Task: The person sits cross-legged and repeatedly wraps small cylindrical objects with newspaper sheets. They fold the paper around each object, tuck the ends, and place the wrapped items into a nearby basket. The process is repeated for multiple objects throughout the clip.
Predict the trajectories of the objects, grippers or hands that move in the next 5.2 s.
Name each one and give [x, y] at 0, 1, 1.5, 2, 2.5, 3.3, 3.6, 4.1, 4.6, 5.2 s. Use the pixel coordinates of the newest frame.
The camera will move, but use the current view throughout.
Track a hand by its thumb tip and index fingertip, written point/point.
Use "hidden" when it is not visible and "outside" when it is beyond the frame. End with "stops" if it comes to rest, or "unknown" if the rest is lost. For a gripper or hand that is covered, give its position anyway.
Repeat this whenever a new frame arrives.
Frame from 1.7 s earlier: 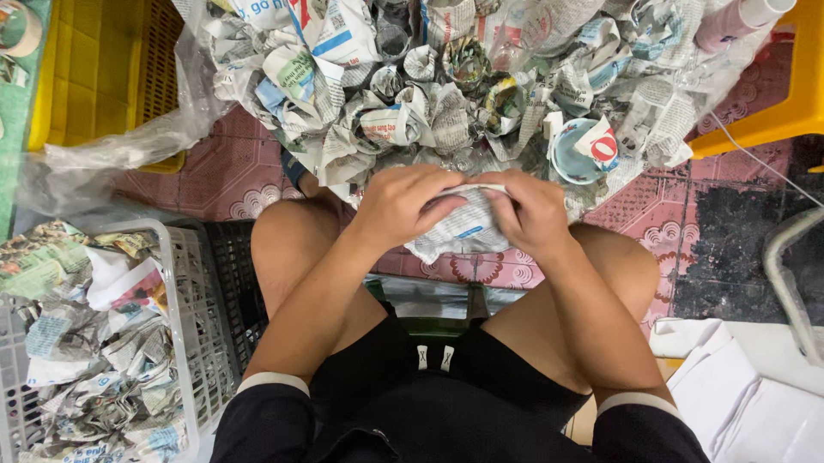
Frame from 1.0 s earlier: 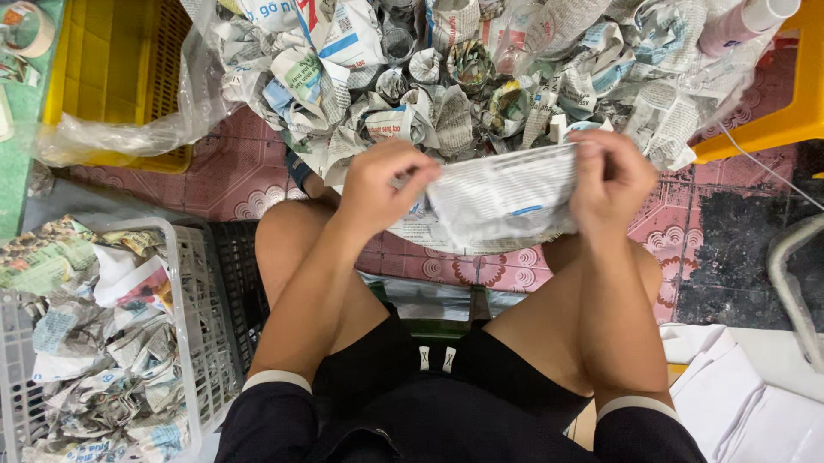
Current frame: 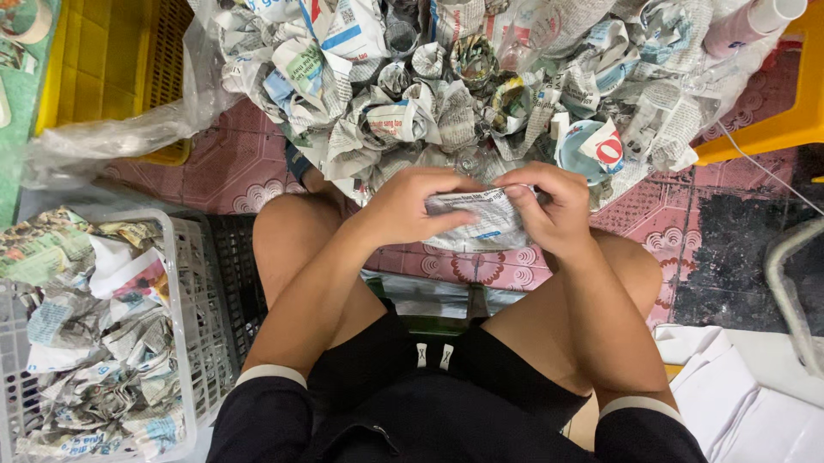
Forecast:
folded newspaper sheet: [479, 220] [481, 177] [488, 181] [478, 180] [478, 187] [475, 192] [475, 187] [478, 175] [483, 189] [486, 184]
left hand: [466, 221]/[473, 190] [429, 163]/[435, 155] [415, 168]/[437, 152] [443, 165]/[447, 150] [464, 189]/[457, 180] [436, 175]/[455, 162] [454, 173]/[458, 156] [453, 174]/[455, 164] [444, 183]/[472, 176] [462, 186]/[467, 169]
right hand: [506, 180]/[502, 178] [522, 162]/[527, 140] [524, 166]/[520, 159] [510, 167]/[521, 129] [489, 185]/[510, 134] [514, 178]/[493, 176] [516, 177]/[491, 162] [496, 180]/[494, 164] [508, 193]/[494, 185] [523, 193]/[491, 191]

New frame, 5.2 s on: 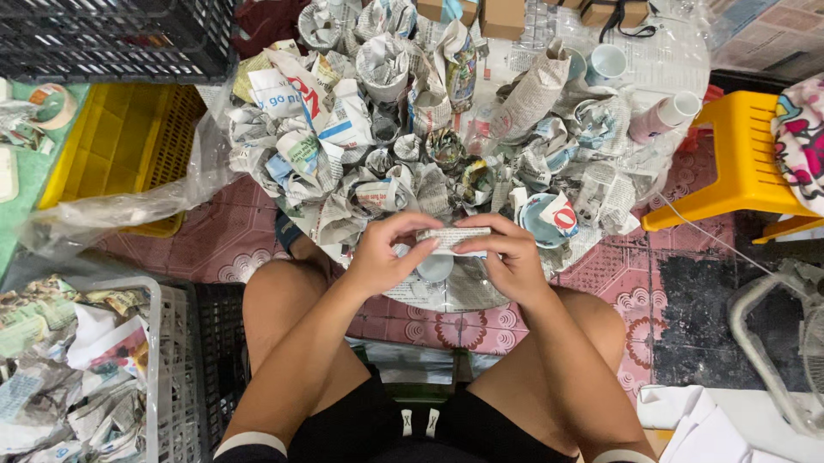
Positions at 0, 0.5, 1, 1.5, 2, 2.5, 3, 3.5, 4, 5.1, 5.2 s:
folded newspaper sheet: [453, 240] [426, 239] [428, 242] [443, 236] [434, 244] [441, 233] [432, 254] [437, 249] [443, 241] [444, 248] [444, 251]
left hand: [433, 243]/[436, 228] [433, 244]/[431, 220] [429, 234]/[428, 219] [435, 241]/[438, 230] [425, 243]/[443, 242] [435, 240]/[434, 229] [431, 238]/[416, 246] [438, 242]/[422, 251] [445, 250]/[442, 260] [450, 261]/[436, 261] [447, 252]/[425, 251]
right hand: [486, 247]/[458, 246] [442, 255]/[443, 233] [438, 253]/[441, 242] [452, 246]/[451, 234] [448, 252]/[445, 220] [454, 243]/[455, 221] [443, 242]/[447, 241] [442, 246]/[433, 253] [453, 236]/[445, 254] [454, 235]/[463, 250] [452, 239]/[458, 253]

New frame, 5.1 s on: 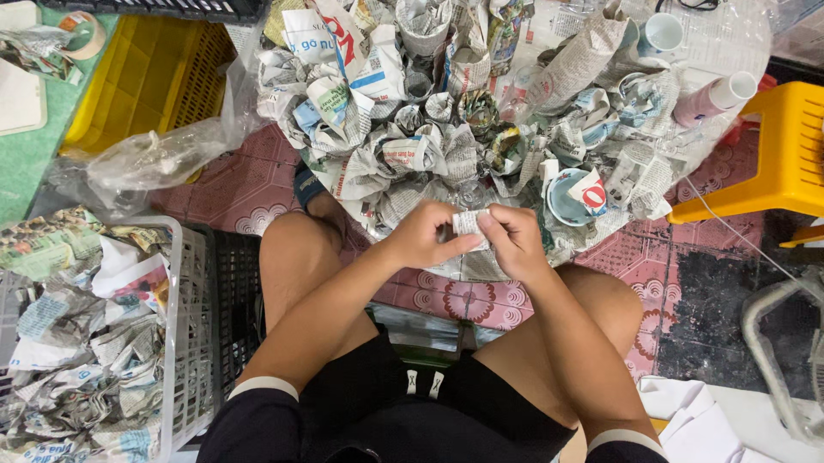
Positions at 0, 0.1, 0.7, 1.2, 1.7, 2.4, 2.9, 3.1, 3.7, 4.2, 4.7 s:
folded newspaper sheet: [470, 226] [470, 229] [456, 247] [302, 328] hidden hidden hidden hidden hidden hidden hidden
newspaper sheet with blue headline: [583, 123] [583, 123] [583, 123] [583, 123] [583, 123] [583, 123] [583, 123] [583, 123] [583, 123] [596, 135] [602, 127]
left hand: [475, 240]/[460, 239] [474, 230]/[449, 228] [454, 240]/[433, 241] [290, 328]/[287, 319] [157, 330]/[128, 330] [206, 281]/[179, 297] [463, 251]/[471, 237] [510, 220]/[522, 208] [507, 251]/[522, 241] [511, 267]/[522, 258] [511, 259]/[522, 245]
right hand: [481, 214]/[488, 231] [479, 218]/[482, 233] [464, 222]/[466, 233] [330, 321]/[326, 313] [301, 401]/[286, 394] [311, 397]/[295, 390] [440, 306]/[430, 303] [486, 273]/[477, 267] [573, 172]/[568, 165] [569, 171]/[557, 162] [598, 160]/[585, 147]

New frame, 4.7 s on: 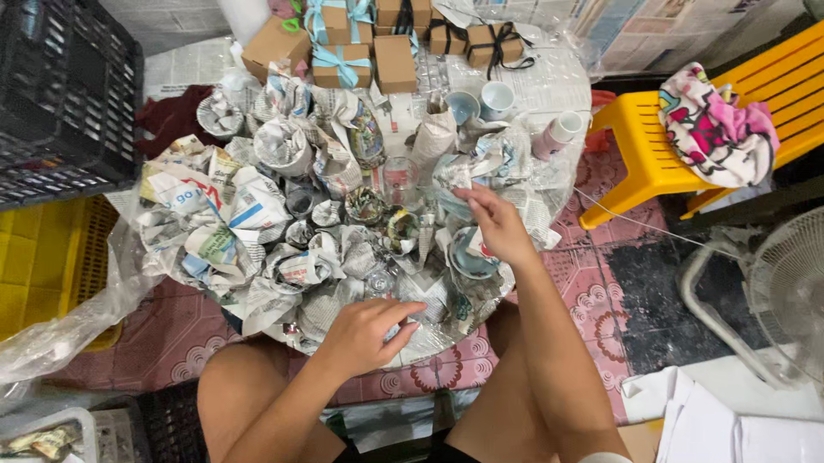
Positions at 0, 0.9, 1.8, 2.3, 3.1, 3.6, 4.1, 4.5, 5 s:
newspaper sheet with blue headline: [455, 183] [341, 287] [369, 290] [390, 275] [418, 275] [441, 291] [438, 283] [425, 286] [336, 306]
cream mug: hidden hidden hidden hidden [495, 170] [476, 82] [457, 100] [453, 97] [393, 130]
left hand: [415, 327]/[421, 310] [326, 263]/[358, 249] [329, 258]/[366, 248] [346, 254]/[370, 253] [367, 260]/[379, 251] [399, 270]/[424, 267] [402, 270]/[421, 275] [388, 262]/[409, 257] [316, 261]/[327, 243]
right hand: [472, 203]/[459, 194] [368, 338]/[367, 290] [407, 290]/[404, 280] [423, 293]/[408, 278] [524, 179]/[517, 178] [475, 102]/[481, 95] [462, 121]/[465, 116] [474, 109]/[477, 93] [388, 284]/[386, 233]

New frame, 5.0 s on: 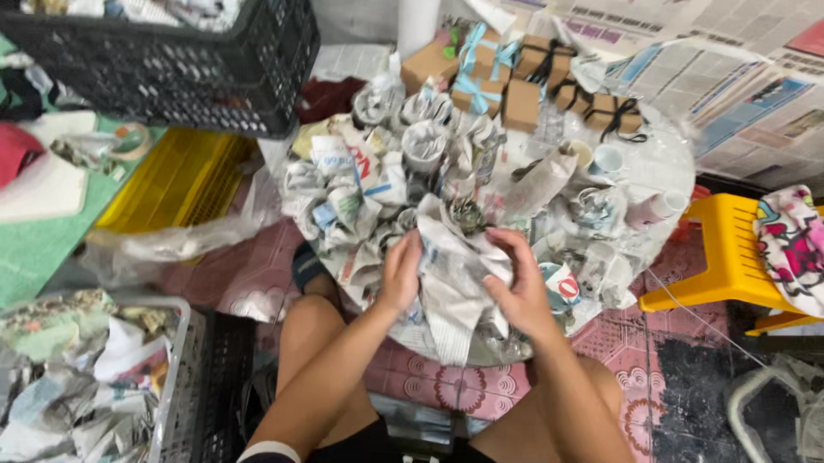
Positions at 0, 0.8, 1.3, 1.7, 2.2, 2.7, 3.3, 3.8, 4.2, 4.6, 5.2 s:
newspaper sheet with blue headline: [457, 277] [500, 256] [440, 239] [463, 264] [441, 280] [450, 272] [486, 266] [486, 259] [477, 255] [463, 280] [468, 247]
left hand: [413, 245]/[424, 233] [473, 320]/[462, 277] [373, 223]/[383, 208] [405, 237]/[414, 240] [404, 234]/[406, 225] [429, 261]/[432, 252] [440, 263]/[441, 257] [435, 258]/[438, 250] [419, 252]/[427, 236] [414, 241]/[416, 243] [423, 244]/[430, 236]
right hand: [485, 280]/[493, 237] [536, 285]/[522, 284] [521, 272]/[512, 266] [503, 263]/[576, 223] [493, 273]/[488, 266] [496, 284]/[510, 245] [522, 261]/[524, 249] [525, 264]/[540, 239] [523, 259]/[525, 244] [537, 260]/[529, 256] [557, 254]/[562, 223]

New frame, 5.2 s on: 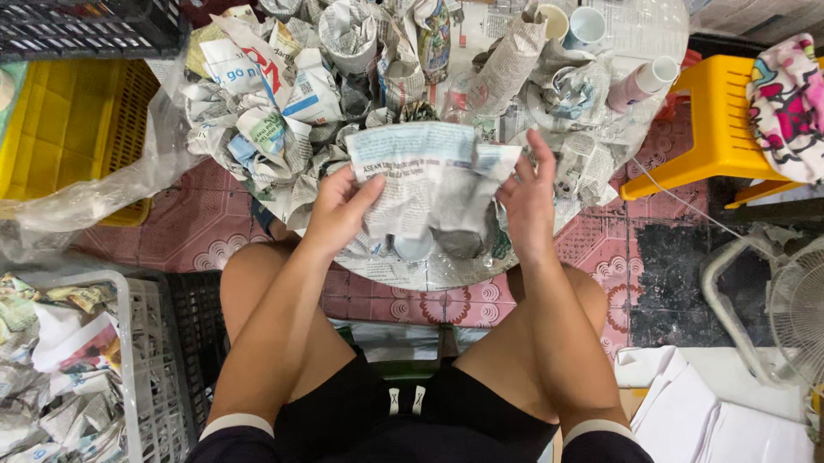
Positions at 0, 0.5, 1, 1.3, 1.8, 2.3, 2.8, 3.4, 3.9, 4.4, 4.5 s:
newspaper sheet with blue headline: [431, 177] [436, 176] [447, 170] [433, 182] [448, 184] [440, 192] [439, 185] [439, 220] [430, 229] [434, 219] [437, 216]
left hand: [379, 181]/[387, 170] [403, 211]/[399, 185] [378, 186]/[378, 175] [359, 182]/[355, 152] [390, 193]/[393, 192] [399, 195]/[405, 186] [396, 194]/[402, 190] [391, 200]/[398, 189] [370, 202]/[395, 186] [392, 202]/[394, 193] [392, 201]/[393, 193]
right hand: [531, 173]/[538, 133] [491, 186]/[499, 180] [520, 174]/[531, 165] [503, 182]/[511, 174] [477, 192]/[489, 171] [471, 188]/[474, 182] [468, 192]/[467, 179] [471, 201]/[472, 184] [482, 194]/[471, 198] [471, 192]/[472, 172] [476, 186]/[476, 175]

